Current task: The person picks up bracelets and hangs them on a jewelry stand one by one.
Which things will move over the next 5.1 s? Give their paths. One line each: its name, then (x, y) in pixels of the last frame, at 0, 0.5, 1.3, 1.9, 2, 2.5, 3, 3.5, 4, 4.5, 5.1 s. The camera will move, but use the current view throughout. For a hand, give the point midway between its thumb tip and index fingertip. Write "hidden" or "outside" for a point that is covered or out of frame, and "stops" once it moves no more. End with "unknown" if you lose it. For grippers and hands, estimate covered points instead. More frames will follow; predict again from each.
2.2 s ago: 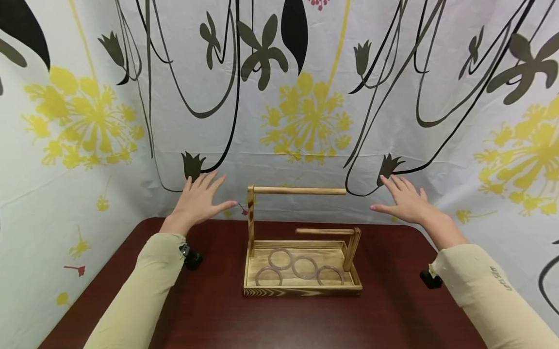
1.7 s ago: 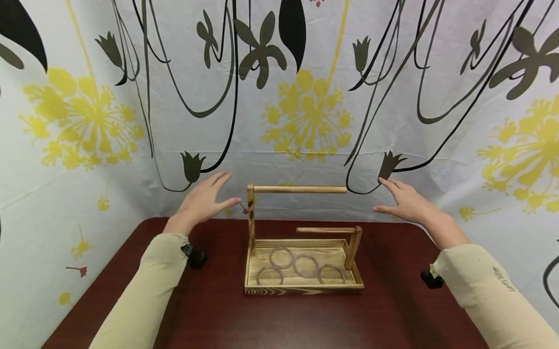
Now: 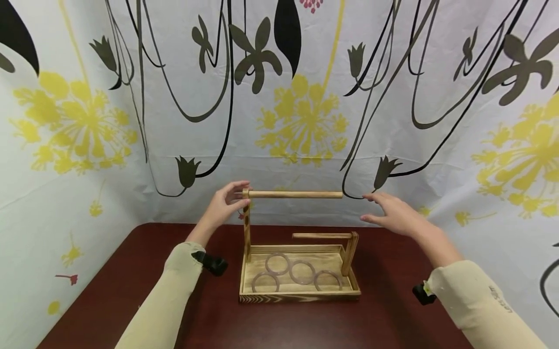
right hand: (366, 206) (362, 211) (350, 229) (335, 235) (333, 235) (318, 245) (301, 253) (290, 261) (288, 264) (282, 269) (275, 279)

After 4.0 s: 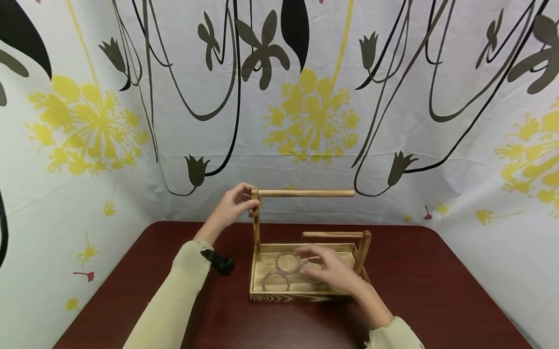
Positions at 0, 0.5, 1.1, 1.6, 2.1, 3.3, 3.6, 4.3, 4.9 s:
translucent pale pink bracelet: (276, 282) (276, 282) (276, 282) (276, 282) (266, 283) (265, 278) (265, 276) (263, 265) (268, 263)
right hand: (301, 260) (296, 265) (289, 274) (282, 275) (276, 275) (277, 269) (275, 268) (272, 269) (274, 258)

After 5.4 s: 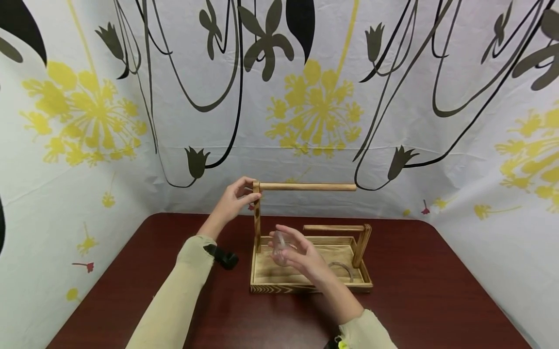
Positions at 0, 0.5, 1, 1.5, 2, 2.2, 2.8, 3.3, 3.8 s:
translucent pale pink bracelet: (279, 248) (292, 240) (300, 237) (308, 229) (318, 222) (324, 219) (331, 218) (338, 215) (346, 211)
right hand: (283, 239) (293, 232) (301, 230) (309, 225) (320, 219) (324, 216) (333, 212) (340, 209) (347, 205)

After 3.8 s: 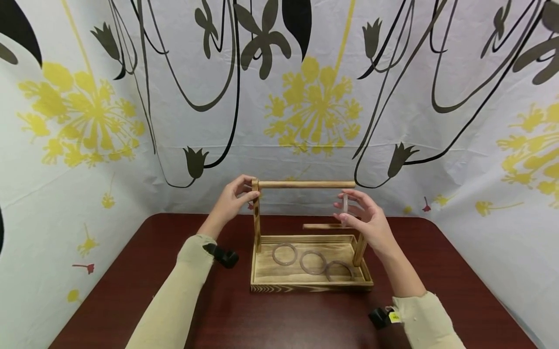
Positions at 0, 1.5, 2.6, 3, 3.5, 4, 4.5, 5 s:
translucent pale pink bracelet: (345, 209) (363, 196) (353, 190) (349, 189) (344, 189) (339, 189) stops
right hand: (346, 203) (366, 191) (357, 184) (352, 183) (347, 184) stops

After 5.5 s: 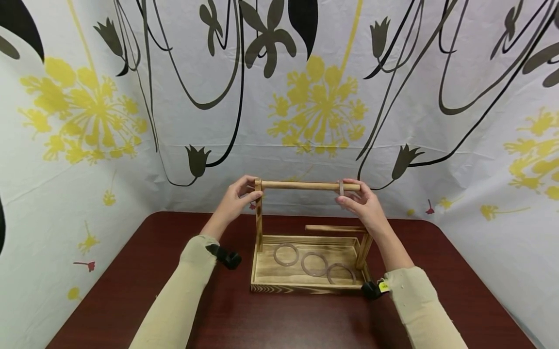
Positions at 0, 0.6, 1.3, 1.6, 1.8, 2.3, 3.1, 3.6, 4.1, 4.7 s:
right hand: (347, 189) (348, 188) (351, 189) (353, 189) (354, 189) (357, 190) (366, 195) (372, 200) (378, 203) (383, 205)

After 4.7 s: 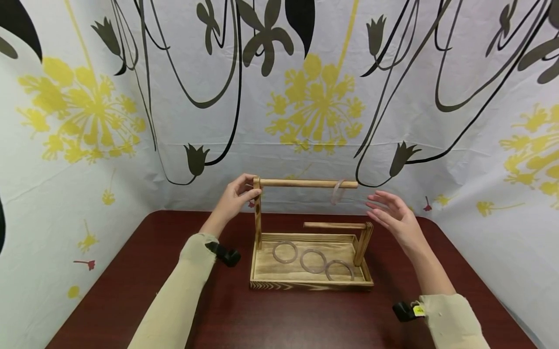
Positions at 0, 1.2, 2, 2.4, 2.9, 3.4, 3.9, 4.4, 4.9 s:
right hand: (381, 202) (382, 212) (367, 216) (363, 218) (355, 221) (347, 226) (342, 228) (337, 231) (330, 235)

